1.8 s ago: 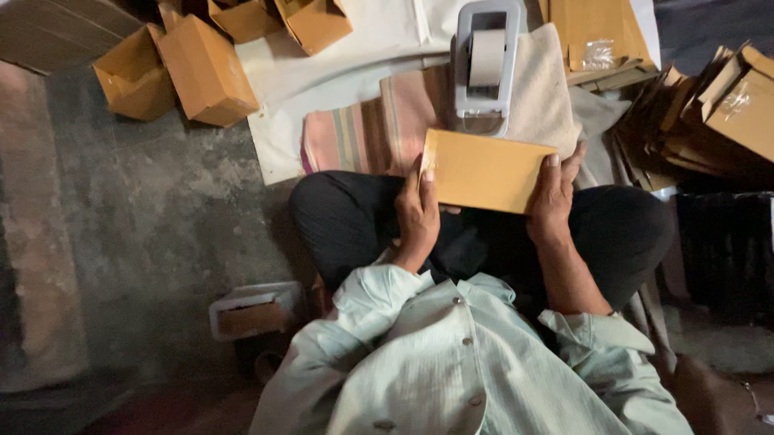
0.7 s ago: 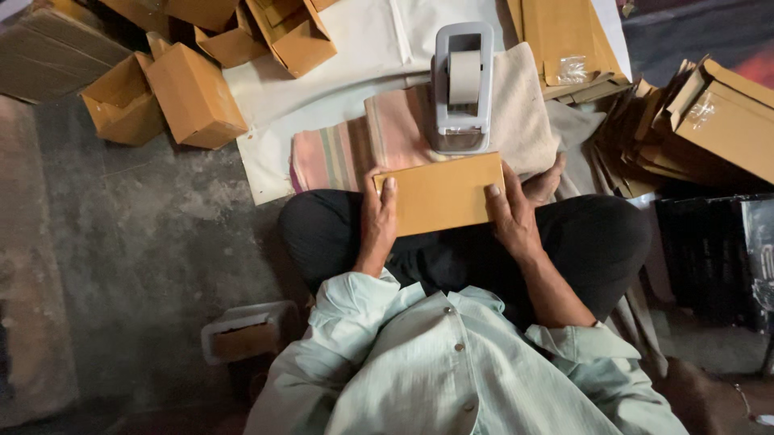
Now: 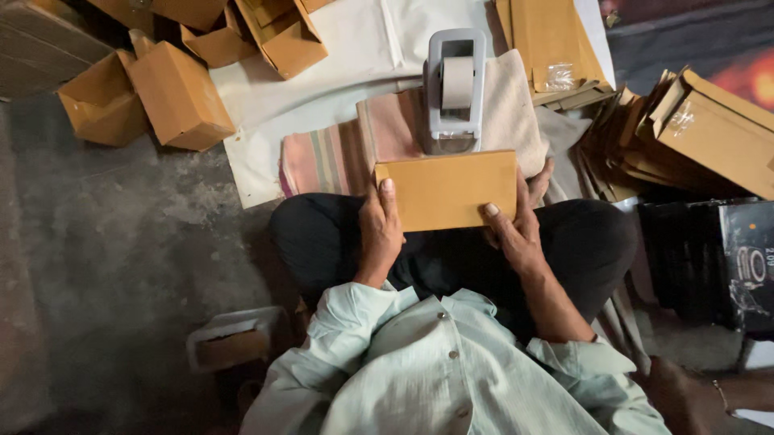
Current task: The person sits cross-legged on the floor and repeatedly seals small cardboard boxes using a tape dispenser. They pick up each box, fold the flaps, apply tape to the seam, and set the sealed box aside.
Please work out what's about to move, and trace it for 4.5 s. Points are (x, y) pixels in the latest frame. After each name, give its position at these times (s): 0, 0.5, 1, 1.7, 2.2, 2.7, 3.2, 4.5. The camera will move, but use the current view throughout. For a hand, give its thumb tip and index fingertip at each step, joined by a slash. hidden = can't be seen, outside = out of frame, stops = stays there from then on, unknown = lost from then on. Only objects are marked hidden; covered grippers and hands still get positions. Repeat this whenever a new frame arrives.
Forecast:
small brown cardboard box: (446, 190) (663, 39) hidden hidden hidden hidden hidden hidden
small brown cardboard box: (548, 42) (548, 42) (548, 42) (537, 28) (538, 28) outside (469, 187) (445, 236)
left hand: (389, 181)/(389, 176) (421, 200)/(423, 195) (429, 191)/(422, 184) (425, 194)/(420, 184) (422, 195)/(418, 187) (423, 189)/(418, 184) (437, 193)/(437, 184) (452, 205)/(422, 195)
right hand: (493, 208)/(511, 171) (693, 89)/(729, 73) (567, 86)/(564, 86) (544, 77)/(592, 45) (538, 80)/(591, 61) (606, 45)/(618, 52) (489, 241)/(498, 231) (458, 219)/(476, 172)

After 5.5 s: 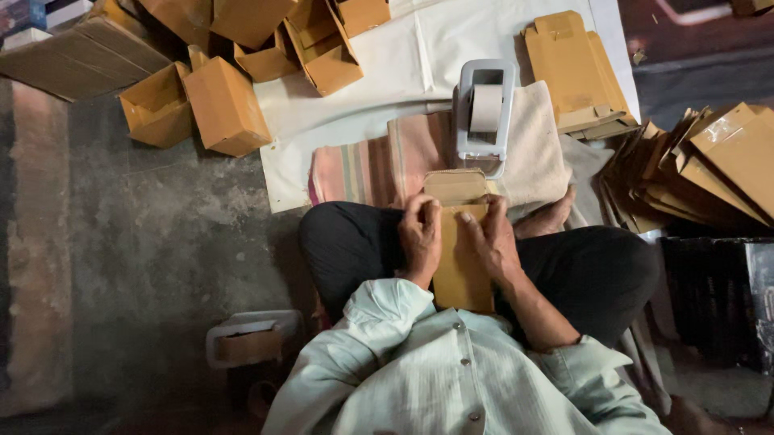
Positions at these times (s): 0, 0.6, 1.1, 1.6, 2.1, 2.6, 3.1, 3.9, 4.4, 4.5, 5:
small brown cardboard box: (462, 254) (468, 252) (471, 255) (468, 250) (476, 239) (475, 240) (470, 247) (470, 243) (475, 247) (476, 244) (480, 252)
left hand: (436, 200)/(434, 196) (449, 204)/(442, 183) (462, 209)/(455, 198) (465, 204)/(462, 205) (467, 194)/(465, 194) (470, 187)/(469, 186) (464, 198)/(467, 191) (462, 193)/(466, 186) (475, 196)/(472, 189) (477, 196)/(474, 188) (471, 163)/(485, 181)
right hand: (469, 216)/(484, 203) (493, 201)/(488, 193) (487, 212)/(495, 197) (492, 205)/(492, 192) (483, 150)/(485, 159) (480, 172)/(484, 177) (490, 200)/(517, 190) (486, 197)/(511, 197) (492, 204)/(486, 205) stops

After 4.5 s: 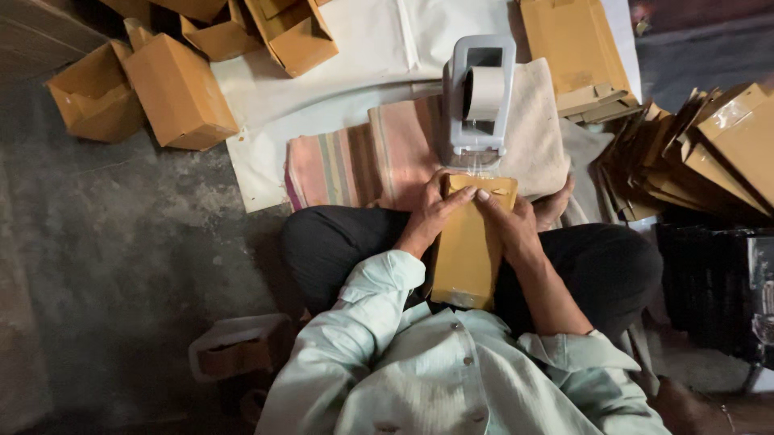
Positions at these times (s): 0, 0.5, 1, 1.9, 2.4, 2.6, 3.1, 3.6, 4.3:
small brown cardboard box: (472, 242) (476, 250) (475, 250) (484, 279) (482, 272) (466, 243) (462, 230) (457, 257) (437, 255)
left hand: (472, 191)/(467, 179) (464, 153)/(479, 169) (484, 162)/(485, 166) (479, 217)/(485, 203) (488, 224)/(473, 211) (469, 185)/(452, 181) (407, 170)/(398, 175) (449, 232)/(414, 195) (497, 218)/(474, 226)
right hand: (485, 196)/(478, 191) (483, 195)/(480, 192) (478, 200)/(478, 192) (478, 265)/(494, 240) (474, 268)/(484, 236) (464, 268)/(480, 237) (496, 239)/(526, 224) (511, 230)/(511, 228) (542, 217)/(511, 217)

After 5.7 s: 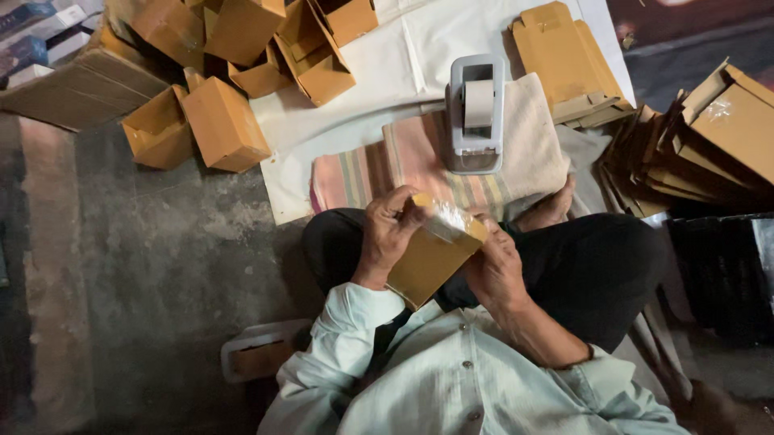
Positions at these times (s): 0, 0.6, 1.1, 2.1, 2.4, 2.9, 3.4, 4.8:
small brown cardboard box: (431, 251) (433, 256) (428, 257) (465, 222) (465, 211) (498, 190) outside hidden
left hand: (430, 206)/(424, 199) (447, 193)/(444, 190) (430, 200)/(415, 177) (411, 199)/(407, 182) (415, 209)/(404, 185) (433, 195)/(419, 164) (449, 230)/(447, 221) (453, 226)/(440, 212)
right hand: (482, 225)/(468, 223) (458, 237)/(462, 221) (466, 224)/(467, 203) (520, 210)/(522, 194) (521, 206)/(523, 190) (547, 215)/(545, 209) outside (591, 85)/(588, 94)

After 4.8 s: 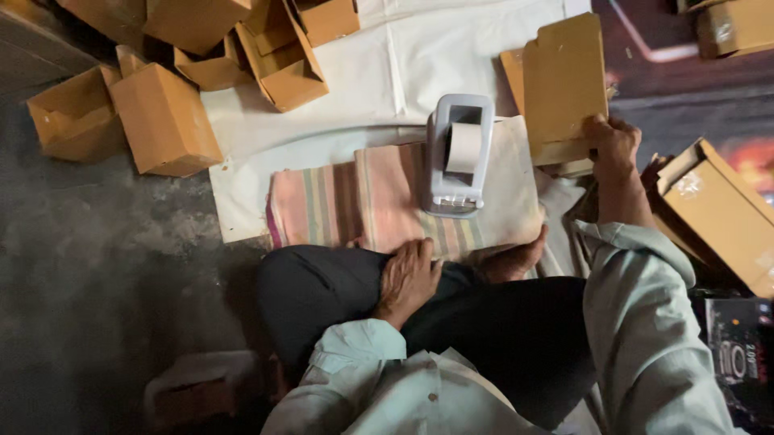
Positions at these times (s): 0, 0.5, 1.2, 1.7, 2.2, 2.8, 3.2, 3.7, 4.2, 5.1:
small brown cardboard box: (565, 89) (641, 61) (655, 86) (480, 325) (469, 357) (465, 351) (463, 371) (470, 366) (468, 370) (460, 368)
left hand: (442, 260)/(429, 243) (444, 263)/(431, 249) (446, 261)/(433, 250) (461, 252)/(450, 212) (442, 282)/(430, 255) (455, 265)/(443, 233) (468, 272)/(435, 255) (466, 266)/(445, 265) (444, 268)/(435, 234) (431, 260)/(422, 252)
right hand: (596, 119)/(591, 127) (657, 111)/(646, 125) (664, 135)/(660, 147) (495, 323)/(485, 321) (439, 322)/(496, 281) (472, 285)/(486, 247) (466, 289)/(500, 238) (472, 278)/(496, 233) (477, 270)/(485, 259) (490, 259)/(487, 245)

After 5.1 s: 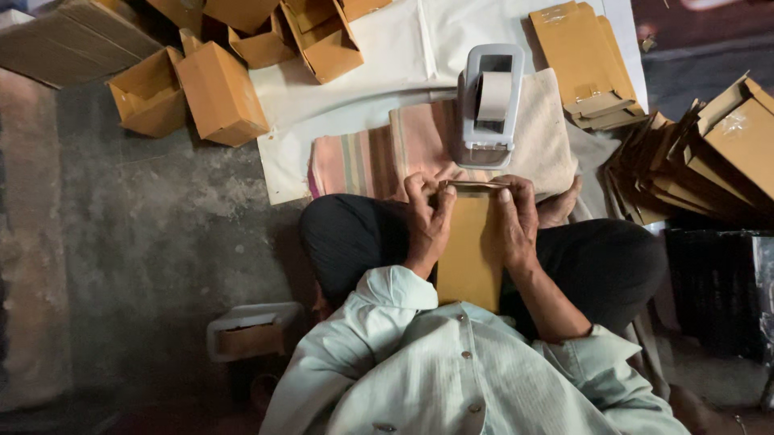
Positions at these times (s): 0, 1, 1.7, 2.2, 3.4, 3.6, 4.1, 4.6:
small brown cardboard box: (470, 248) (470, 250) (480, 243) (484, 241) (485, 241) (487, 251) (470, 238) (459, 234)
grey tape dispenser: (490, 104) (490, 104) (490, 104) (469, 102) (463, 98) stops
left hand: (446, 186)/(438, 182) (475, 203)/(466, 188) (481, 189)/(469, 182) (482, 191)/(475, 182) (498, 182)/(497, 179) (493, 187)/(486, 177) (471, 190)/(472, 179) (460, 191)/(467, 178)
right hand: (502, 190)/(499, 179) (493, 207)/(488, 195) (494, 142)/(494, 147) (495, 140)/(510, 147) (487, 183)/(508, 171) (486, 185)/(508, 176) (482, 182)/(500, 178) (489, 181)/(505, 178)

